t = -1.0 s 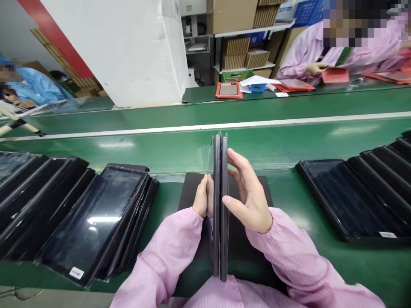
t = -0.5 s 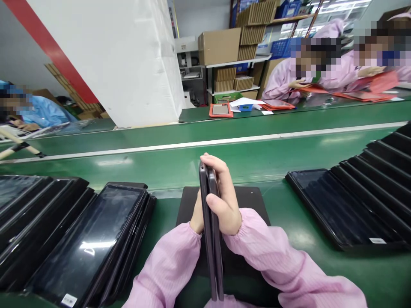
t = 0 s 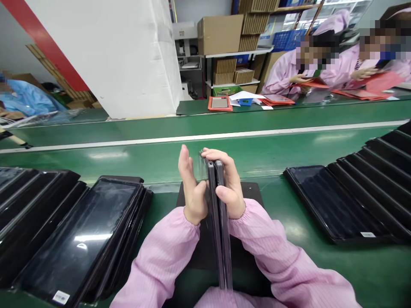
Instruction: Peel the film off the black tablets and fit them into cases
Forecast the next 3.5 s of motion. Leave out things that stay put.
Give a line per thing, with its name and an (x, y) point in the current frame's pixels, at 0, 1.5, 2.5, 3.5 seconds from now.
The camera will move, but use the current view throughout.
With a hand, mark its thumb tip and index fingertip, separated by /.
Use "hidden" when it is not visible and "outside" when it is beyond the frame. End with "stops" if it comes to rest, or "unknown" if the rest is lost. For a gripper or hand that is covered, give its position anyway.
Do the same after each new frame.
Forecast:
pair of black tablets with protective film: (219, 224) (220, 216) (221, 218) (212, 232)
left hand: (204, 180)/(186, 147) (223, 191)/(220, 153) (223, 198)/(220, 154) (218, 204)/(215, 178)
right hand: (215, 188)/(207, 159) (230, 174)/(214, 150) (231, 175)/(214, 150) (228, 201)/(209, 169)

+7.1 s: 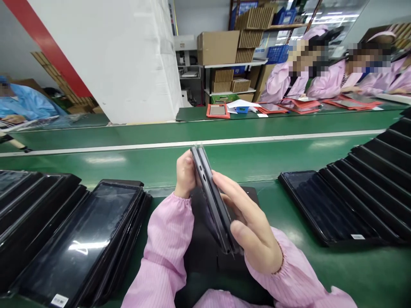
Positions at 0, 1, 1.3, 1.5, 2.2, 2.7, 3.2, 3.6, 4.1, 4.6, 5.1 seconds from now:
pair of black tablets with protective film: (212, 202) (216, 204) (218, 199) (218, 199) (221, 208) (220, 218) (229, 209) (237, 200) (234, 194) stops
left hand: (187, 157)/(200, 165) (197, 164)/(204, 169) (199, 161)/(207, 167) (200, 160)/(208, 167) (204, 167)/(209, 172) (204, 176)/(213, 175) (219, 169)/(220, 171) (234, 170)/(227, 171) (235, 166)/(227, 169) stops
right hand: (228, 223)/(216, 177) (227, 202)/(215, 175) (228, 196)/(218, 171) (228, 196)/(219, 171) (224, 217)/(223, 176) (226, 234)/(220, 181) (243, 219)/(229, 171) (258, 213)/(240, 166) (257, 205)/(246, 167) stops

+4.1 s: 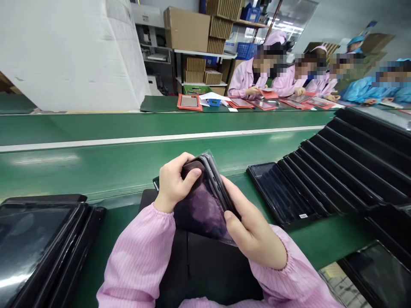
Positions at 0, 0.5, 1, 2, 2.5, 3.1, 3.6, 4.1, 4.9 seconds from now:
right hand: (225, 211)/(212, 169) (225, 212)/(213, 171) (225, 213)/(214, 172) (225, 213)/(214, 174) (223, 209)/(214, 172) (225, 206)/(212, 169) (228, 206)/(215, 167) (228, 207)/(216, 166) (223, 200)/(214, 167)

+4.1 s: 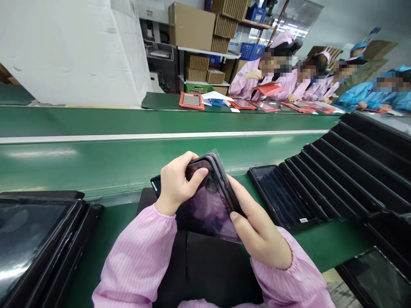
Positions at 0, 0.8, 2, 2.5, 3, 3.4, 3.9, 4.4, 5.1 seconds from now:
pair of black tablets with protective film: (202, 198) (202, 199) (203, 193) (203, 191) (207, 200) (188, 250) (194, 259) (200, 260) (204, 257)
left hand: (209, 167)/(198, 170) (208, 166)/(198, 169) (211, 164)/(198, 167) (208, 164)/(195, 166) (197, 167)/(190, 168) (170, 190)/(181, 183) (181, 198)/(189, 189) (187, 203)/(196, 190) (183, 202)/(184, 185)
right hand: (232, 210)/(222, 168) (227, 204)/(219, 169) (242, 203)/(239, 208) (249, 200)/(246, 207) (244, 179)/(249, 193) (197, 237)/(188, 196) (202, 246)/(193, 193) (199, 264)/(196, 190) (215, 270)/(198, 187)

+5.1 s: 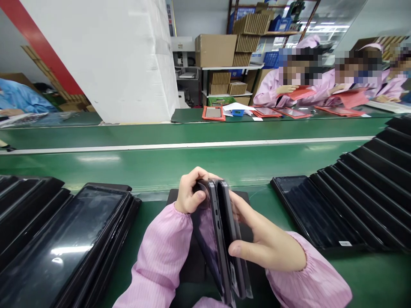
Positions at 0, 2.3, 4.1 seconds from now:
pair of black tablets with protective film: (220, 240) (195, 191) (171, 213)
left hand: (204, 196)/(205, 185) (165, 155)/(176, 163) (129, 155)/(160, 163)
right hand: (228, 249)/(216, 185) (208, 217)/(202, 200) (205, 252)/(176, 232)

